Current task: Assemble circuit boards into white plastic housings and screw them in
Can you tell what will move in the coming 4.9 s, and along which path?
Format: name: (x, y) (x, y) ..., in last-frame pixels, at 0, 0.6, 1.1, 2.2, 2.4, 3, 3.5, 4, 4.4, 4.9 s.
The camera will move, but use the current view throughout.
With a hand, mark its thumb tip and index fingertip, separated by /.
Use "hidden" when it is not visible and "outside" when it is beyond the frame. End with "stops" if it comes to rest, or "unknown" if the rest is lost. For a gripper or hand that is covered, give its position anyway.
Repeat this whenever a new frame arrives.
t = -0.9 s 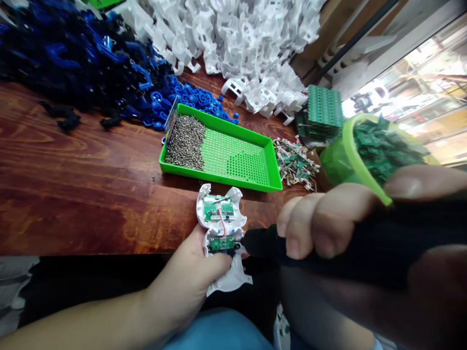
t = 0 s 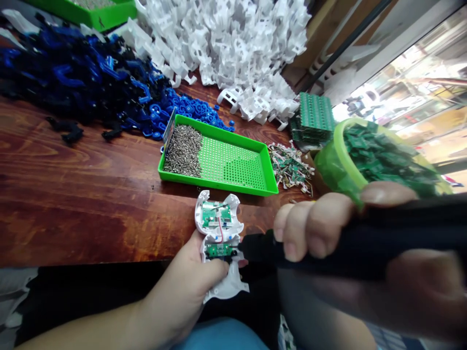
black electric screwdriver: (376, 238) (348, 74) (348, 76) hidden hidden hidden (358, 66) (350, 70) (391, 72) hidden

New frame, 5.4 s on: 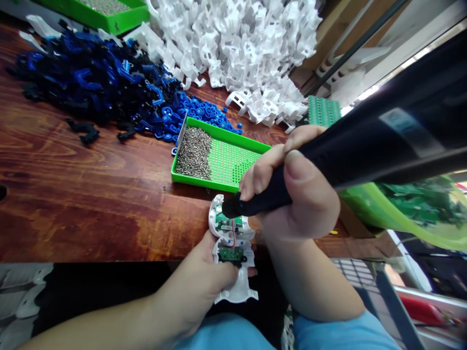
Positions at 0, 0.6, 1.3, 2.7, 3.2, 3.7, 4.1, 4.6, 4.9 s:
black electric screwdriver: (365, 144) (387, 89) (342, 70) hidden hidden (360, 106) (355, 70) (351, 73) (380, 73)
left hand: (249, 271)/(247, 227) (245, 273)/(249, 236) (241, 275)/(249, 240) (249, 278)/(252, 232) (245, 278)/(248, 225) (242, 277)/(250, 234) (244, 277)/(245, 233) stops
right hand: (278, 149)/(298, 149) (325, 97)/(331, 98) (284, 97)/(286, 99) unknown

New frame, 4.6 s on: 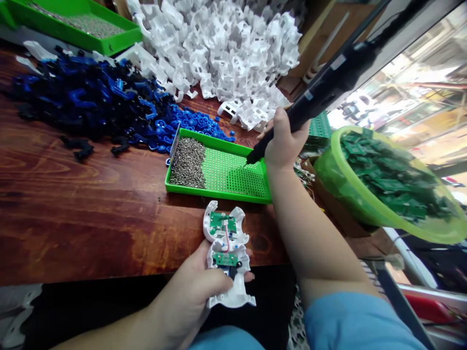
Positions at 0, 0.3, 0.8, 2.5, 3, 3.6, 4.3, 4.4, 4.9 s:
black electric screwdriver: (325, 86) (349, 86) hidden outside stops
white housing with wired circuit boards: (228, 251) (230, 252) (227, 254) (268, 347) outside outside outside outside outside
left hand: (238, 283)/(238, 240) (241, 287)/(240, 242) (241, 293)/(234, 230) outside/(268, 304) outside/(270, 316) outside/(287, 336) outside outside outside/(278, 338)
right hand: (279, 108)/(284, 113) (296, 105)/(301, 109) unknown

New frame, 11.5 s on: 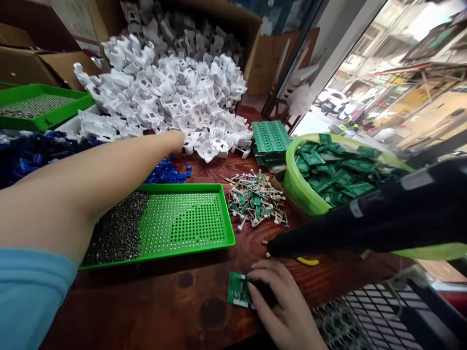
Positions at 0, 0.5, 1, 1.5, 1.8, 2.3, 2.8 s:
green circuit board: (242, 291) (242, 290) outside outside outside outside outside
left hand: (192, 147)/(185, 143) (163, 95)/(147, 102) (134, 349)/outside outside unknown
right hand: (257, 290)/(251, 282) (255, 312)/(248, 306) outside unknown

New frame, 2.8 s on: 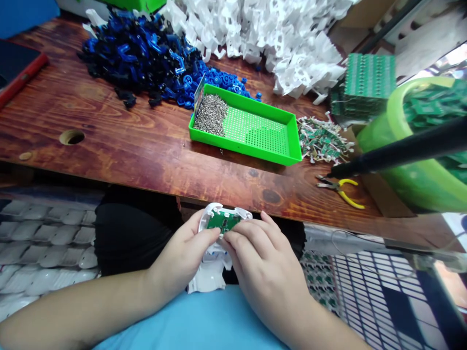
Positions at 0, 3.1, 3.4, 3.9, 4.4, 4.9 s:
white plastic housing: (215, 248) hidden (193, 220) (205, 221) (207, 225) (214, 229)
green circuit board: (224, 223) hidden (195, 190) (205, 192) (205, 195) (213, 200)
small blue plastic button: hidden (239, 179) (240, 187) (237, 186) (236, 187) (215, 238)
right hand: (233, 246)/(224, 239) (241, 185)/(237, 173) (245, 195)/(244, 175) (245, 187)/(237, 187) (244, 185)/(242, 189) (227, 240)/(221, 239)

